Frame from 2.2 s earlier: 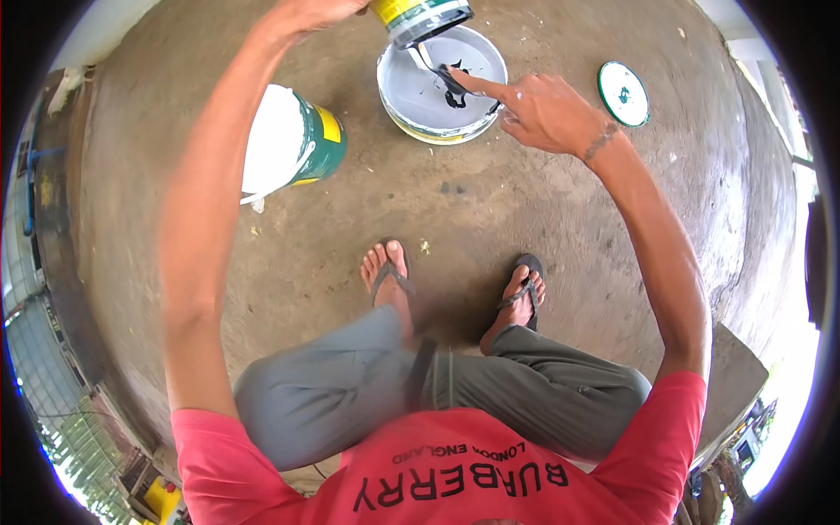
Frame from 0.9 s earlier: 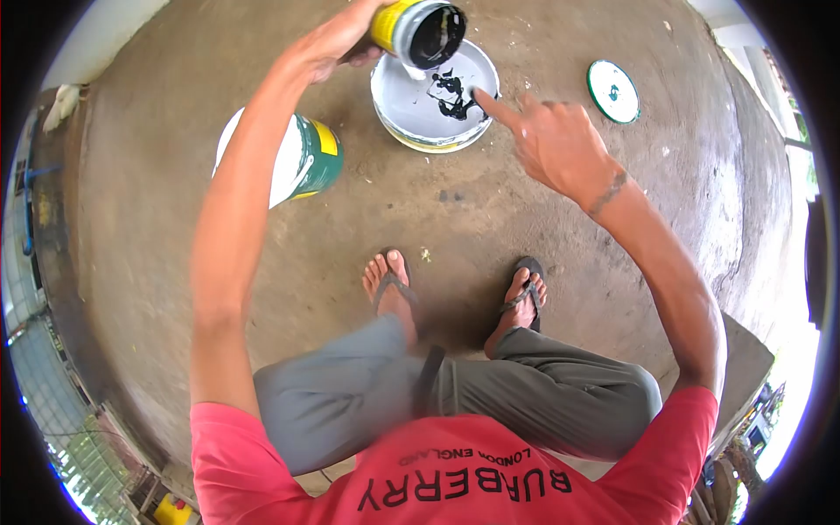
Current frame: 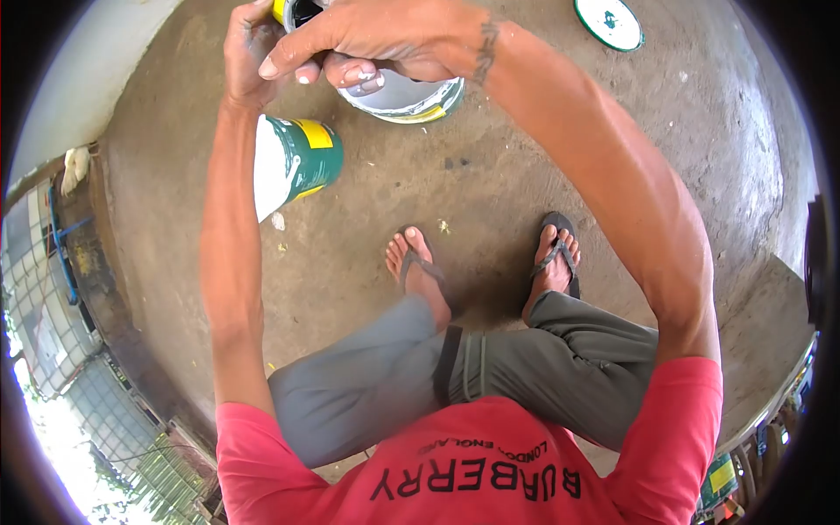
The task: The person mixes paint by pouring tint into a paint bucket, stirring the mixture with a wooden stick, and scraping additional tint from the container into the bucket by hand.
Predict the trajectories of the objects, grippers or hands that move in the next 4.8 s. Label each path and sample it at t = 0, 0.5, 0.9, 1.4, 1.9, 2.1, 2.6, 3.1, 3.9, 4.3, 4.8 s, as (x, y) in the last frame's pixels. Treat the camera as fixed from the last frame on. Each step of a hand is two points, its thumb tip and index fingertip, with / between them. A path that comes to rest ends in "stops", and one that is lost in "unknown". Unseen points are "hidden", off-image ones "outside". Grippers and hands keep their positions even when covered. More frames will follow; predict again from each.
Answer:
small yellow and green can of black tint: (297, 12) (319, 22) (333, 22) (324, 19) (335, 23) (339, 25) (350, 29) (366, 36) (355, 33) (353, 28) (332, 19)
left hand: (243, 8)/(283, 0) outside outside outside outside outside outside (336, 20)/outside (324, 10)/outside (305, 10)/outside (273, 7)/outside
right hand: (277, 64)/(292, 55) (355, 70)/(353, 19) (380, 50)/(392, 23) (424, 10)/outside outside (368, 3)/outside (459, 64)/(397, 36) (508, 49)/(438, 40) (523, 79)/(458, 50) (439, 37)/(442, 50) (457, 42)/(450, 22)

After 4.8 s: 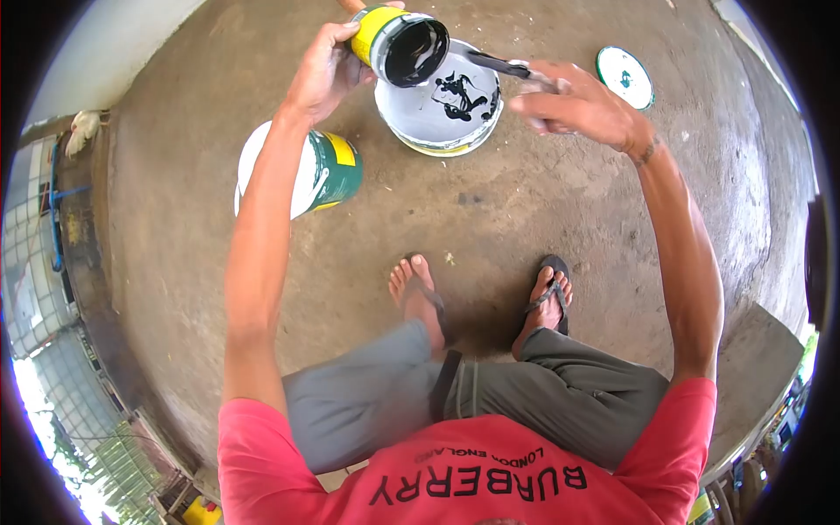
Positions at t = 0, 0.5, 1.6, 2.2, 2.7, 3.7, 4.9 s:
small yellow and green can of black tint: (400, 46) (416, 18) (365, 20) (408, 31) (408, 35) (415, 33) outside
left hand: (350, 19)/(394, 20) outside (293, 6)/outside (369, 3)/outside (345, 14)/(383, 4) (361, 8)/outside outside
right hand: (514, 96)/(503, 74) (480, 52)/(472, 36) (496, 120)/(460, 81) (553, 135)/(498, 109) (504, 75)/(494, 123) (496, 83)/(480, 100) (494, 91)/(447, 18)

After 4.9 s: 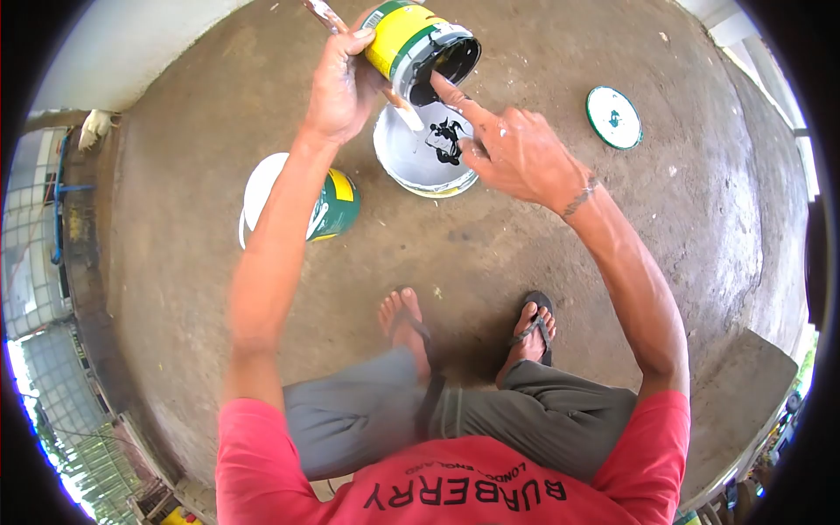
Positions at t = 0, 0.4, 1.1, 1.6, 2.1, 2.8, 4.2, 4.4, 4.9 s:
small yellow and green can of black tint: (420, 51) (378, 36) (390, 73) (404, 69) (424, 73) (409, 48) (396, 70) (384, 73) (384, 87)
left hand: (367, 28)/(414, 1) (321, 33)/(357, 9) (338, 60)/(378, 40) (340, 53)/(392, 35) (367, 19)/(404, 5) (328, 11)/outside (333, 52)/(375, 33) (326, 63)/(367, 51) (339, 70)/(392, 69)
right hand: (476, 143)/(436, 76) (461, 147)/(428, 124) (538, 194)/(492, 164) (472, 159)/(434, 93) (492, 128)/(464, 86) (419, 154)/(387, 113) (498, 211)/(465, 165) (493, 218)/(475, 174) (488, 203)/(480, 157)

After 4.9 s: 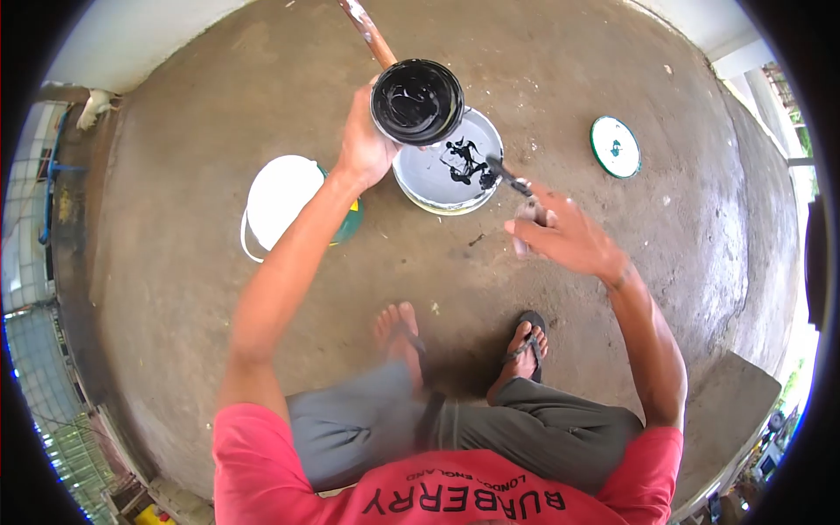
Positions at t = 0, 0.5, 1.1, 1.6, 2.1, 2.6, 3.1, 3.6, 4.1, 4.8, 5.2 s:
small yellow and green can of black tint: (417, 102) (427, 110) (428, 96) (433, 77) (416, 63) (355, 43) (249, 79) (192, 115) (357, 258) (483, 291) (467, 292)
left hand: (376, 79)/(426, 85) (378, 67)/(428, 52) (377, 40)/(422, 35) (366, 14)/(412, 6) (340, 20)/(381, 7) (302, 37)/(356, 24) (207, 86)/(261, 59) (187, 121)/(213, 93) (307, 258)/(349, 229) (473, 312)/(479, 269) (426, 302)/(427, 265)
right hand: (511, 228)/(504, 182) (484, 210)/(471, 139) (427, 224)/(416, 145) (488, 162)/(455, 89) (469, 180)/(420, 142) (519, 213)/(484, 172) (525, 223)/(494, 184) (406, 200)/(390, 144) (518, 146)/(520, 106) (569, 156)/(568, 137) (515, 170)/(516, 125)

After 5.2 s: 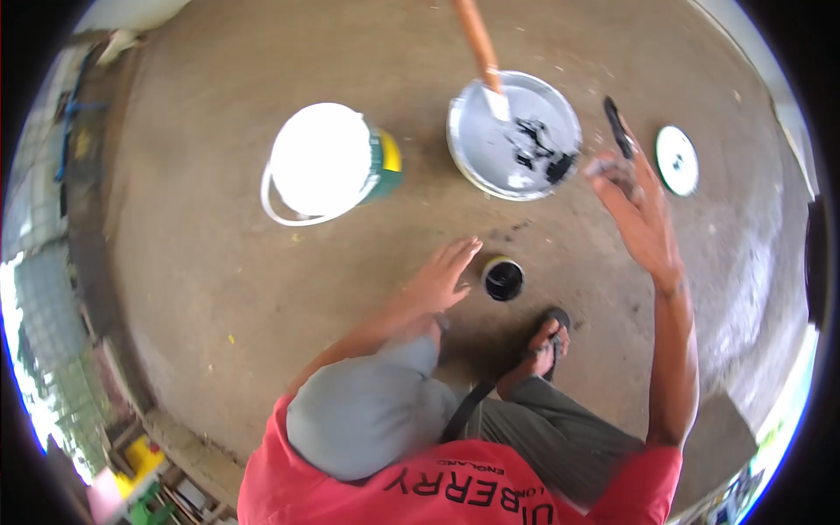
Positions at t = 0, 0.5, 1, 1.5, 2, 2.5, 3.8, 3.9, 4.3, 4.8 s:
green and yellow bucket with white inside: (333, 160) (328, 156) (332, 187) (345, 183) (347, 183) (333, 165) (509, 480) outside (720, 332) (675, 265)
left hand: (460, 285)/(469, 247) (262, 186)/(278, 170) (283, 243)/(284, 213) (298, 259)/(299, 222) (289, 235)/(295, 199) (274, 211)/(279, 183) unknown
right hand: (602, 182)/(610, 128) (424, 199)/(432, 146) (387, 170)/(416, 156) (386, 166)/(393, 162) (380, 222)/(349, 183) (583, 177)/(551, 147) (695, 228)/(725, 184) (744, 226)/(779, 196) unknown

